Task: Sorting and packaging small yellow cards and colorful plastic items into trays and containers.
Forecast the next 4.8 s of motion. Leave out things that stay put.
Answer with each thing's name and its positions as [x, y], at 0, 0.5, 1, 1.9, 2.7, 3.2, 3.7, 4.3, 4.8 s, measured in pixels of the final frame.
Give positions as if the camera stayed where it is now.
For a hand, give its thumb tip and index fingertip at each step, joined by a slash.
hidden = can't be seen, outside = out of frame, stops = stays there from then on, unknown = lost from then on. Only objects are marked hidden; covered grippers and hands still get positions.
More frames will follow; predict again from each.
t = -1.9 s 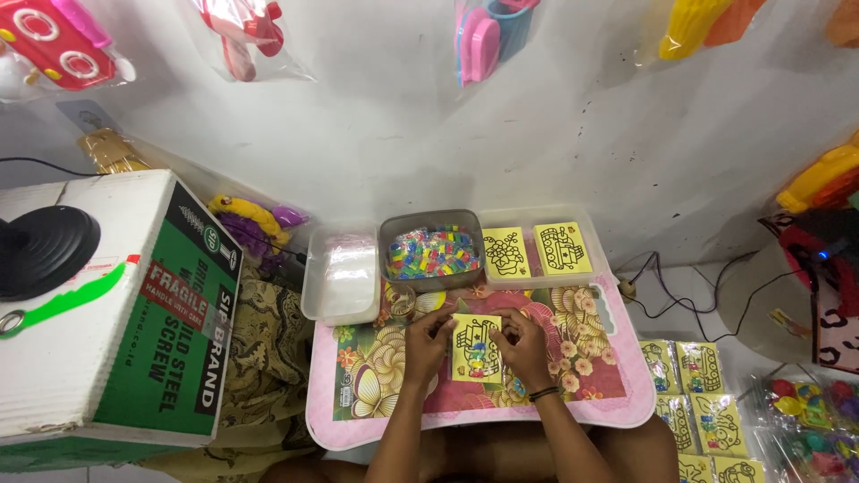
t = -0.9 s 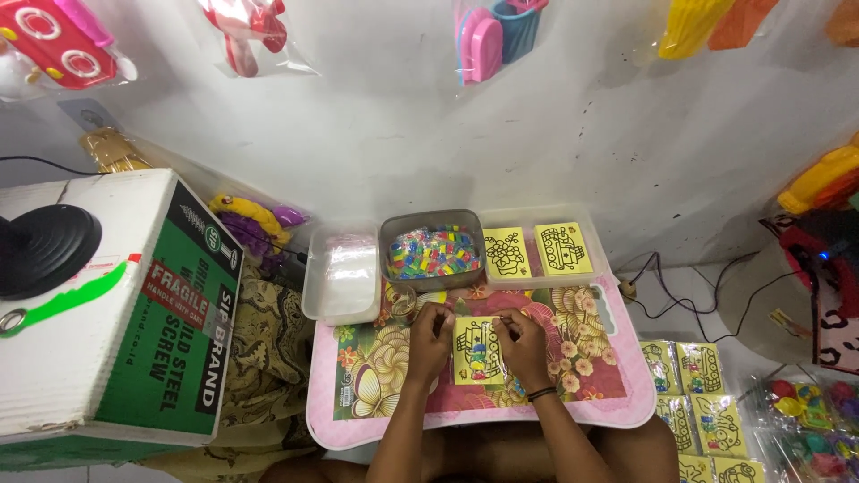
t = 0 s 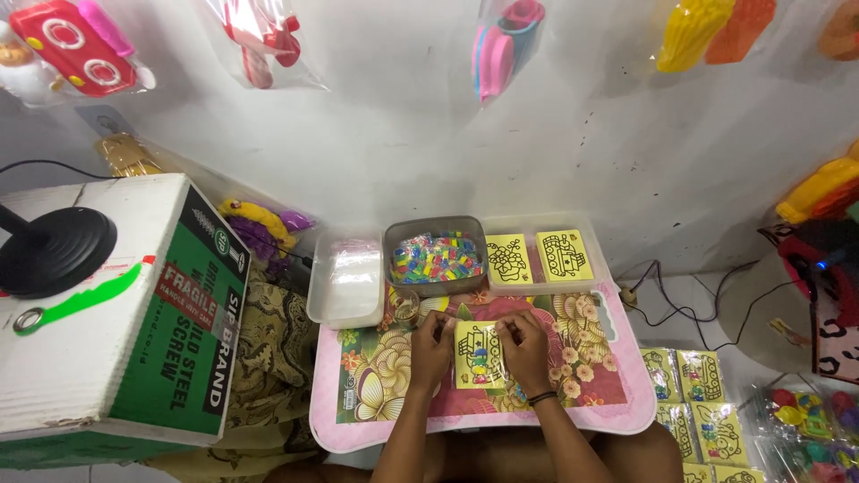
yellow ship card packet with colorful pieces: [481, 354] [486, 347] [487, 349] [492, 350] [493, 353] [487, 350] [481, 347] [486, 347] [713, 368]
left hand: [449, 320]/[456, 327] [450, 321]/[459, 323] [456, 323]/[463, 326] [457, 339]/[465, 318] [460, 327]/[465, 330] [458, 322]/[463, 331] [450, 316]/[456, 329] [451, 321]/[456, 334] [435, 319]/[440, 319]
right hand: [499, 324]/[495, 328] [514, 317]/[503, 326] [512, 316]/[502, 323] [510, 320]/[503, 323] [513, 315]/[504, 329] [509, 317]/[501, 327] [502, 324]/[497, 329] [502, 324]/[506, 329] [750, 357]/[739, 359]

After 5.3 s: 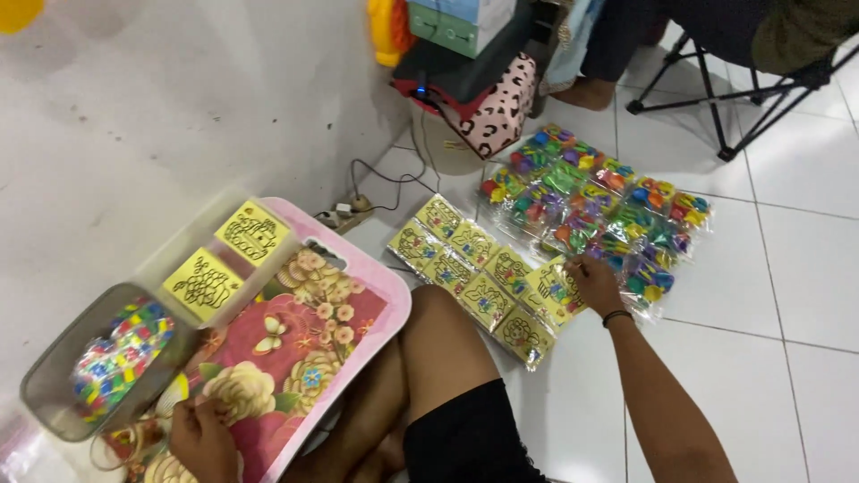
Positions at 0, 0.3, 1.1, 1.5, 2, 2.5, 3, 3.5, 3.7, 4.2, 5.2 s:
yellow ship card packet with colorful pieces: [556, 290] [536, 309] [615, 361] stops
left hand: [198, 399]/[213, 407] [184, 408]/[198, 416] [250, 385]/[258, 392] [255, 377]/[262, 384] stops
right hand: [567, 265]/[566, 265] [543, 289]/[544, 292] [514, 281]/[514, 284] [518, 299]/[515, 278] [496, 310]/[489, 293] [496, 311]/[485, 300] [518, 326]/[517, 315] [512, 348]/[511, 331] [512, 349]/[509, 330] [549, 330]/[544, 302] [536, 330]/[531, 308]

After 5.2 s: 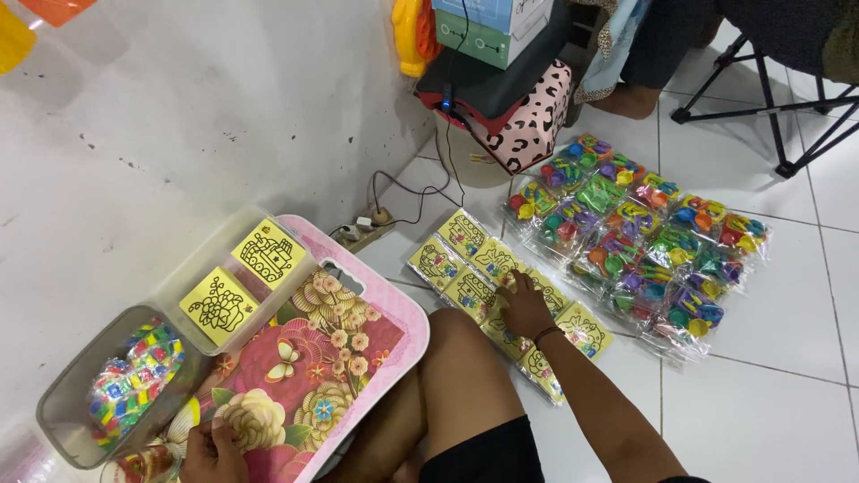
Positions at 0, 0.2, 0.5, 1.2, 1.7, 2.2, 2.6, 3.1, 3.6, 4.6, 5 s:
left hand: [214, 424]/[223, 431] [217, 426]/[225, 432] [221, 421]/[229, 429] [224, 420]/[230, 427] [224, 422]/[232, 429] [230, 429]/[240, 433] [231, 430]/[246, 424] [235, 430]/[245, 421] [235, 428]/[243, 422] [272, 412]/[267, 410] [264, 424]/[258, 421]
right hand: [506, 312]/[498, 290] [485, 308]/[485, 289] [484, 307]/[473, 297] [471, 308]/[454, 281] [461, 298]/[449, 285] [455, 267]/[447, 247] [452, 266]/[436, 248] [452, 268]/[437, 247] [454, 278]/[448, 267] [309, 388]/[309, 387] [293, 383]/[300, 380]

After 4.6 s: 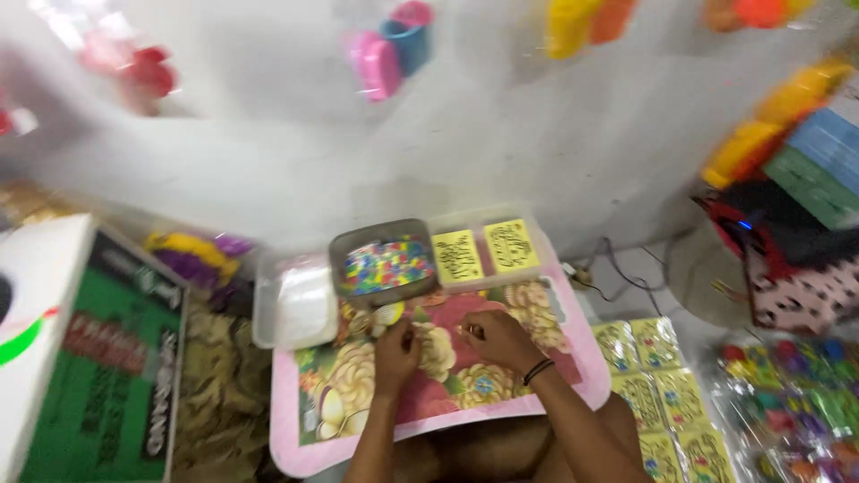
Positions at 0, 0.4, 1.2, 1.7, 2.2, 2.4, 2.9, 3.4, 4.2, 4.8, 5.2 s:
clear plastic bag: hidden hidden hidden hidden [275, 305] [272, 311] [259, 291] [417, 281] [438, 302] stops
left hand: [421, 339]/[417, 335] [417, 343]/[415, 337] [290, 295]/[289, 295] [297, 318]/[292, 314] [292, 333]/[288, 333] [297, 331]/[291, 332] [259, 290]/[257, 294] [402, 317]/[400, 311] [315, 304]/[280, 290] [306, 318]/[284, 284] [303, 314]/[288, 285]
right hand: [470, 333]/[468, 333] [448, 325]/[452, 326] [441, 311]/[447, 311] [430, 304]/[441, 305] [427, 309]/[443, 313] [427, 307]/[436, 305] [422, 309]/[430, 305] [446, 287]/[442, 309] [445, 285]/[442, 290] stops

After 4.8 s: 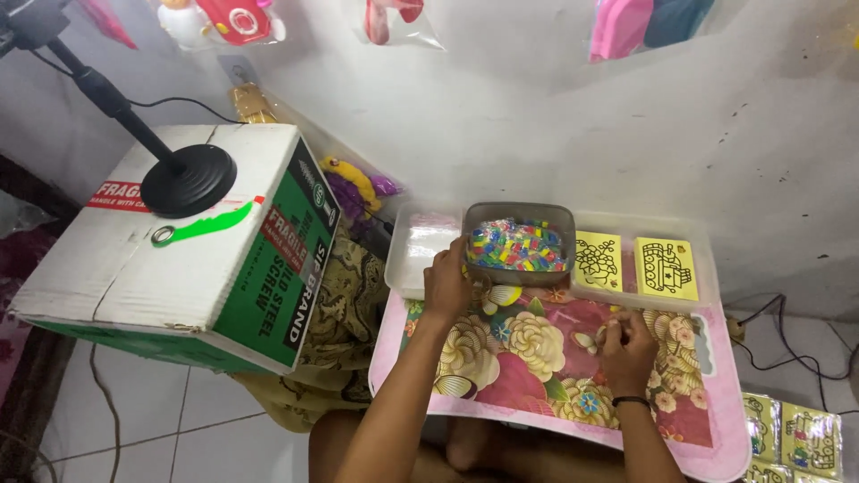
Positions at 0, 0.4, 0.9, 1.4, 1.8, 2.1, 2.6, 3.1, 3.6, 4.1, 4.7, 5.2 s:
clear plastic bag: [591, 335] [594, 336] [581, 342] [569, 320] [571, 320] [571, 330] [574, 326] [570, 324] [574, 320] [569, 319] [567, 315] [559, 319]
left hand: [466, 277]/[465, 237] [469, 273]/[470, 240] [532, 337]/[539, 312] [534, 309]/[541, 302] [547, 317]/[552, 303] [545, 319]/[544, 326] [544, 316]/[535, 324] [544, 313]/[543, 319] [544, 312]/[541, 316] [534, 305]/[535, 314] [528, 304]/[536, 310] [518, 301]/[525, 317]

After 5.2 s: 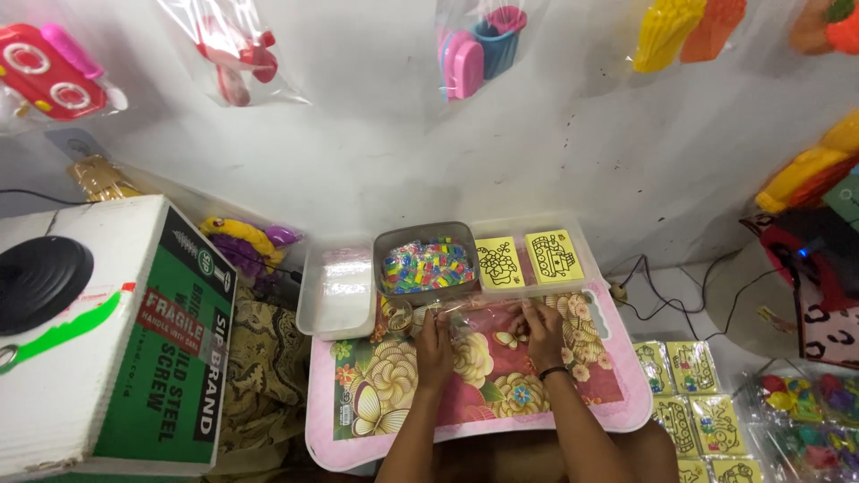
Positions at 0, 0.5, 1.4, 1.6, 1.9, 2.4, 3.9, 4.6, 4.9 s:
yellow card with ship drawing: [553, 256] [553, 256] [553, 256] [553, 256] [553, 256] [553, 256] [553, 244] [557, 268] [540, 305]
right hand: [526, 302]/[510, 313] [523, 302]/[508, 313] [516, 312]/[510, 317] [518, 312]/[511, 317] [519, 311]/[511, 314] [527, 304]/[517, 319] [525, 241]/[542, 261] [576, 272]/[573, 263] [568, 316]/[557, 296]

